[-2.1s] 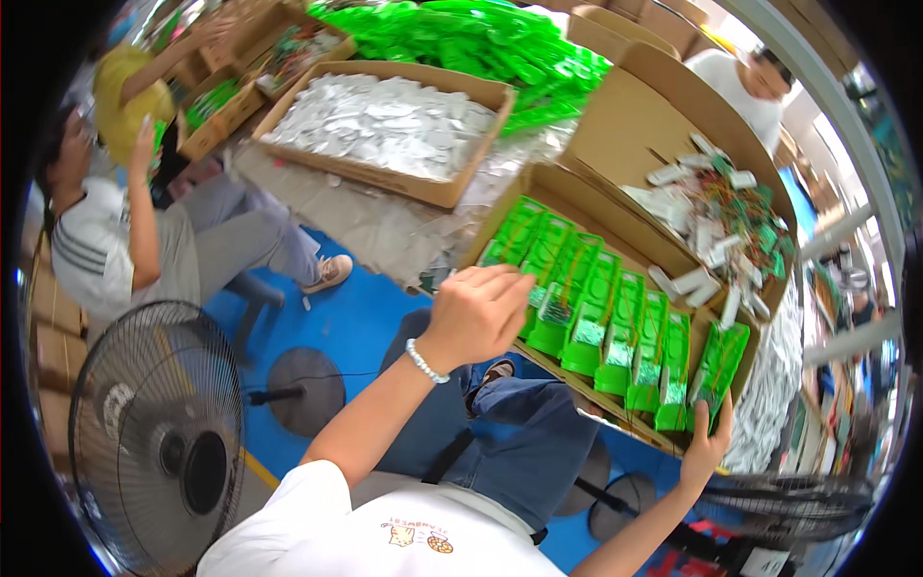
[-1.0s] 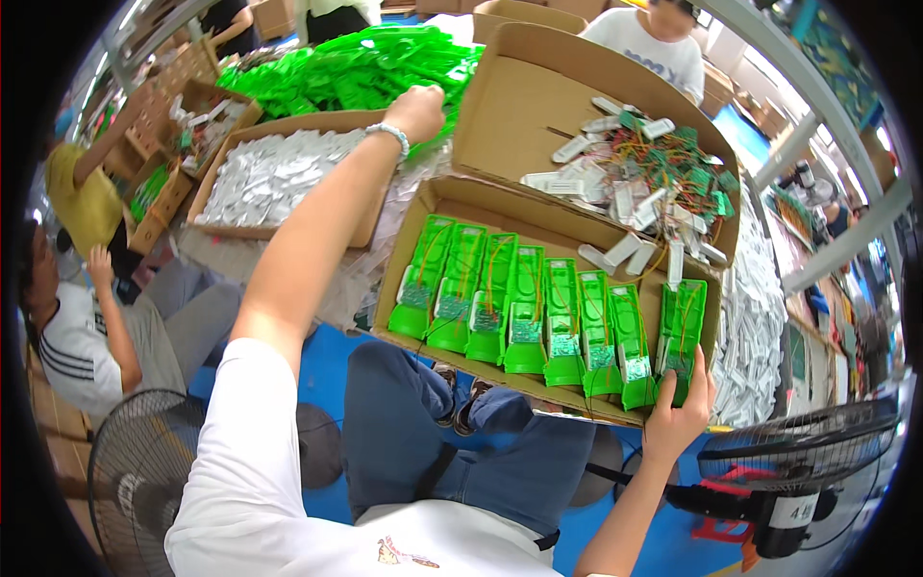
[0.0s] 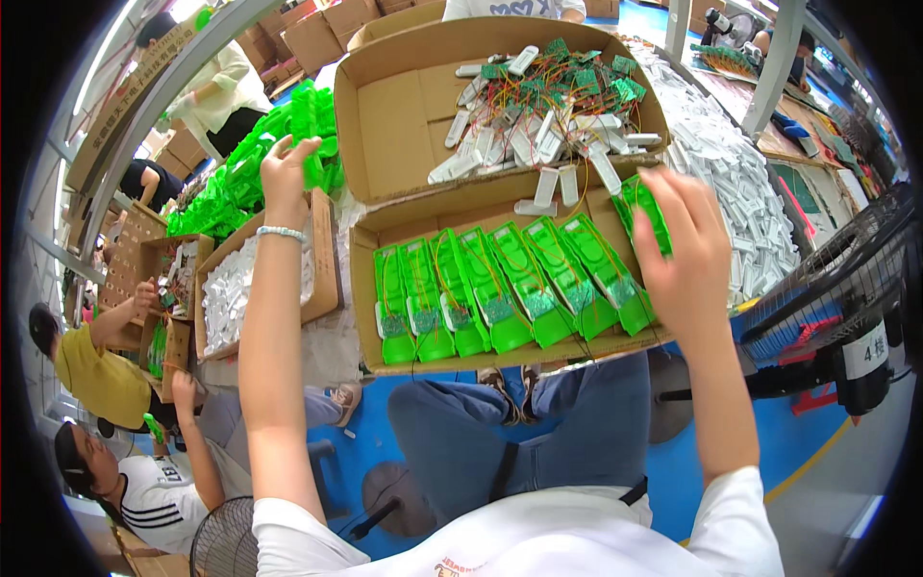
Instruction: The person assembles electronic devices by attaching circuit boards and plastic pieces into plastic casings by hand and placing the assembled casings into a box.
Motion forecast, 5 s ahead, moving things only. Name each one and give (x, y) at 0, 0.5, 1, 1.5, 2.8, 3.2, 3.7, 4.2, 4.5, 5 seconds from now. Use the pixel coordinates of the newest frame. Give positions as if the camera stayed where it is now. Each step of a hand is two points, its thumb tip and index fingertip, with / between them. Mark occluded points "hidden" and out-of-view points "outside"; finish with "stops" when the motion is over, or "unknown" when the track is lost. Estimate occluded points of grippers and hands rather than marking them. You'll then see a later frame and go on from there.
green plastic casing: (307, 127) (323, 163) (377, 116) (405, 124) (430, 105) (366, 115) (348, 133) (359, 130) (382, 121) (396, 122)
green circuit board with wires and battery: hidden (609, 63) (559, 86) (506, 122) (491, 145) (445, 124) (424, 129) (432, 132) (445, 138) (457, 141)
left hand: (312, 140)/(300, 134) (349, 158)/(339, 145) (413, 119)/(395, 107) (444, 122)/(422, 112) (469, 136)/(441, 110) (421, 122)/(388, 112) (397, 124)/(362, 112) (404, 126)/(370, 117) (423, 129)/(395, 123) (437, 135)/(412, 130)
right hand: (640, 212)/(646, 172) (628, 61)/(620, 53) (575, 60)/(559, 51) (524, 118)/(511, 107) (506, 134)/(496, 125) (524, 161)/(516, 134) (550, 176)/(523, 130) (555, 128)/(550, 111) (569, 109)/(578, 88) (589, 106)/(590, 95)

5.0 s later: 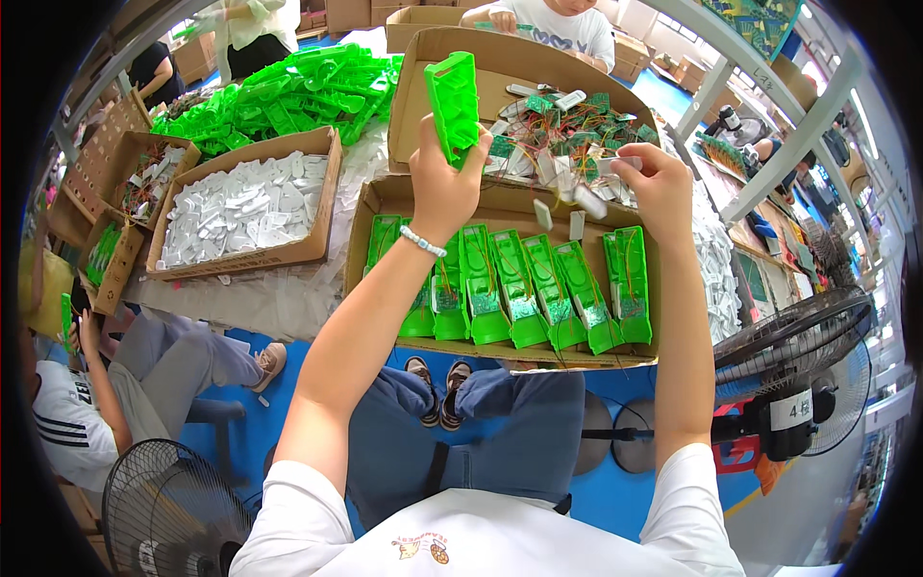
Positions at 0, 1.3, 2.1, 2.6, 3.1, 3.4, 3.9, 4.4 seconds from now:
green plastic casing: (456, 110) outside (431, 2) outside outside outside outside (406, 25)
green circuit board with wires and battery: (500, 147) (475, 22) (463, 64) (466, 49) (457, 57) (475, 44) (490, 31) (472, 42)
left hand: (486, 135)/(465, 122) (463, 14)/(437, 3) (446, 53)/(428, 32) (454, 32)/(435, 13) (452, 37)/(431, 19) (464, 25)/(441, 6) (482, 13)/outside (453, 8)/outside
right hand: (613, 160)/(616, 151) (646, 49)/(642, 44) (610, 84)/(603, 75) (536, 140)/(540, 114) (524, 113)/(530, 98) (518, 116)/(512, 89) (506, 109)/(498, 70) (546, 148)/(538, 118)

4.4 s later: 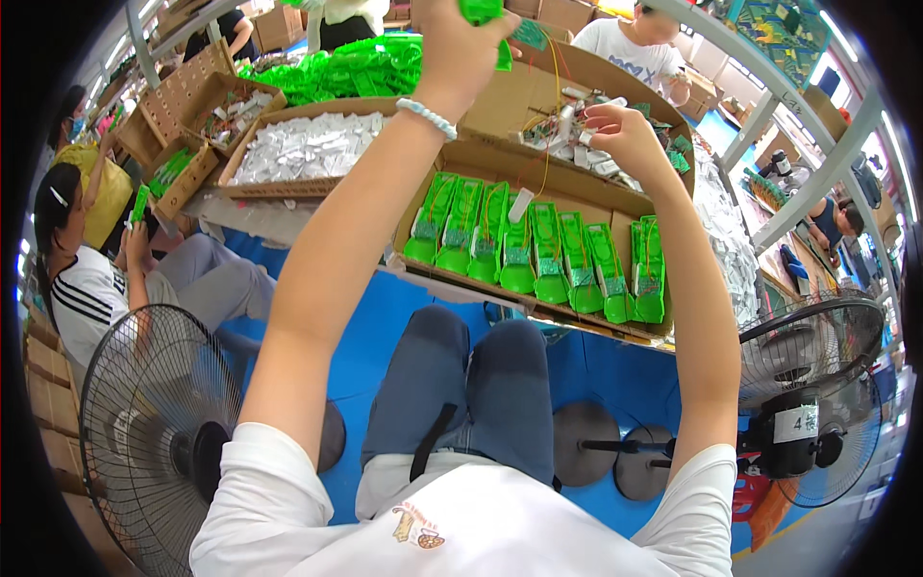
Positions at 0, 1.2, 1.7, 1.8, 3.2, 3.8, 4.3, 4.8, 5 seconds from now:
green plastic casing: (485, 17) (266, 287) (432, 180) (444, 162) (441, 208) stops
green circuit board with wires and battery: (531, 36) (313, 283) (597, 185) (649, 225) (601, 282) (575, 289) (498, 270) (504, 283) (501, 288)
white oval plastic piece: hidden hidden hidden hidden (332, 151) (393, 156) (478, 261) (481, 280) (480, 289)
left hand: (518, 11)/outside (300, 279)/(271, 267) (425, 193)/(417, 179) (442, 179)/(425, 161) (343, 169)/(331, 164) (376, 153)/(381, 148) (470, 257)/(479, 220) (470, 288)/(484, 255) (473, 298)/(484, 258)
right hand: (590, 136)/(587, 113) (315, 278)/(309, 263) (605, 196)/(597, 161) (660, 243)/(654, 204) (613, 292)/(612, 271) (587, 296)/(585, 277) (522, 275)/(519, 254) (523, 287)/(523, 269) (519, 291)/(520, 273)

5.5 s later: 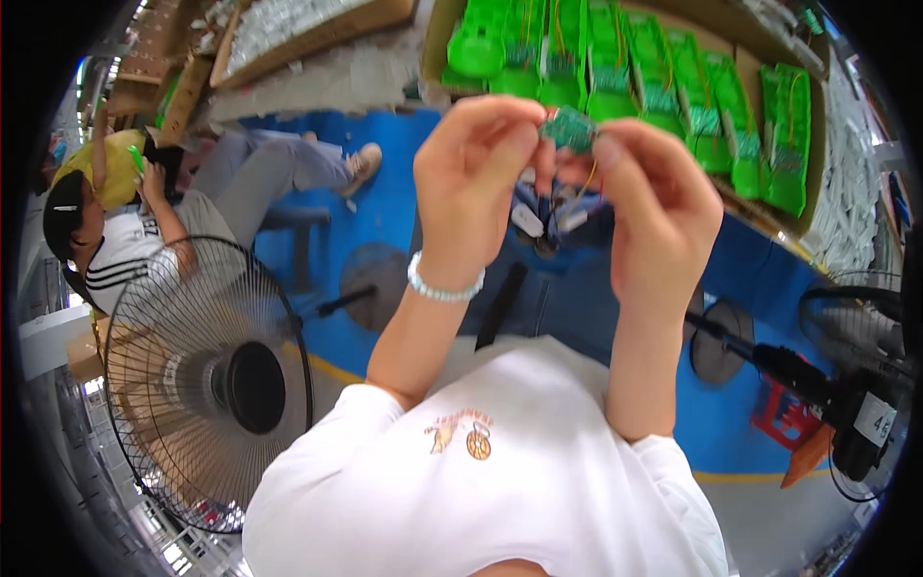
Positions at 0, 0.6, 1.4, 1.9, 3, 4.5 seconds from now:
green circuit board with wires and battery: (568, 130) (687, 229) (601, 239) (553, 235) (544, 239) (547, 143)
white oval plastic piece: hidden hidden hidden hidden outside (513, 151)
left hand: (521, 133)/(529, 112) (459, 193)/(464, 187) (488, 243)/(493, 241) (433, 282)/(437, 279) outside (487, 165)/(522, 125)
right hand: (611, 148)/(606, 126) (707, 239)/(703, 221) (615, 239)/(615, 223) (574, 231)/(569, 220) (565, 243)/(562, 233) (572, 148)/(573, 116)

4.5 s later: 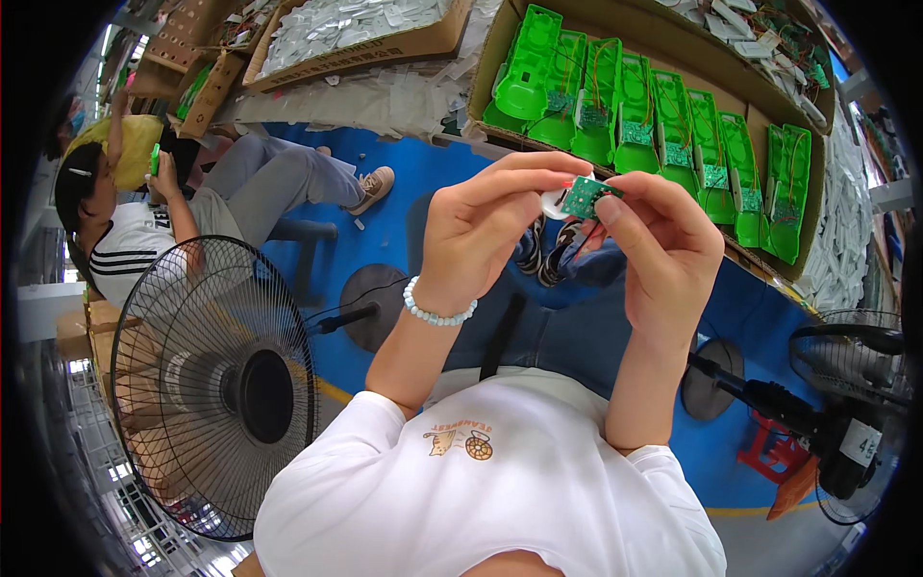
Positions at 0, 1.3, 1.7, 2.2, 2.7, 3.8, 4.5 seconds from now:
green circuit board with wires and battery: (588, 199) (590, 220) (582, 221) (590, 226) (593, 227) (600, 245) (618, 251)
white oval plastic piece: (557, 202) (568, 201) (557, 198) (574, 203) (579, 205) (589, 220) (612, 228)
left hand: (532, 212)/(567, 180) (561, 214)/(562, 164) (556, 215)/(558, 180) (552, 216)/(570, 195) (563, 218)/(580, 200) (575, 237)/(587, 216) (590, 244)/(603, 218)
right hand: (609, 206)/(613, 177) (608, 228)/(617, 212) (600, 230)/(603, 212) (615, 226)/(612, 214) (616, 226)/(613, 217) (621, 243)/(619, 238) (641, 247)/(635, 232)

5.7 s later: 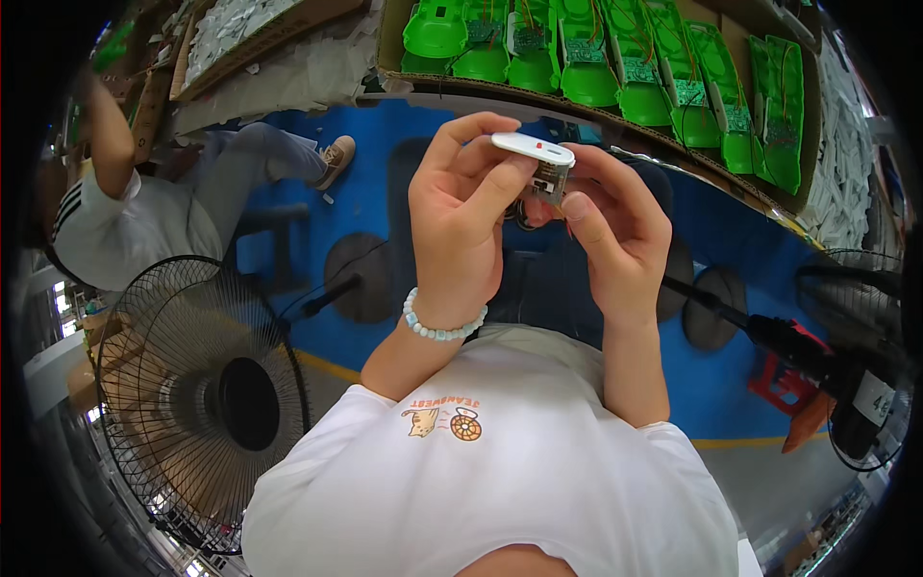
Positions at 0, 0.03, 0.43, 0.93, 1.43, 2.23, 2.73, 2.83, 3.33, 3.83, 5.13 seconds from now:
green circuit board with wires and battery: (549, 177) (549, 181) (561, 188) (559, 190) (547, 192) (553, 214) (554, 223) (557, 217) (573, 235) (584, 246) (581, 262)
white oval plastic piece: (534, 147) (533, 151) (545, 155) (561, 156) (547, 159) (556, 180) (557, 188) (559, 183) (580, 199) (574, 206) (585, 219)
left hand: (517, 158)/(502, 121) (519, 159)/(506, 129) (542, 181)/(544, 134) (561, 235)/(552, 146) (551, 237)/(533, 144) (556, 261)/(538, 164) (556, 270)/(538, 171) (560, 265)/(542, 165) (567, 277)/(560, 177) (571, 292)/(569, 182) (568, 309)/(561, 204)
right hand: (575, 196)/(565, 152) (574, 198)/(572, 150) (586, 181)/(570, 148) (615, 177)/(604, 131) (677, 217)/(670, 92) (665, 209)/(668, 100) (662, 197)/(656, 104) (654, 207)/(653, 111) (579, 292)/(591, 183) (574, 296)/(605, 193) (564, 311)/(596, 206)

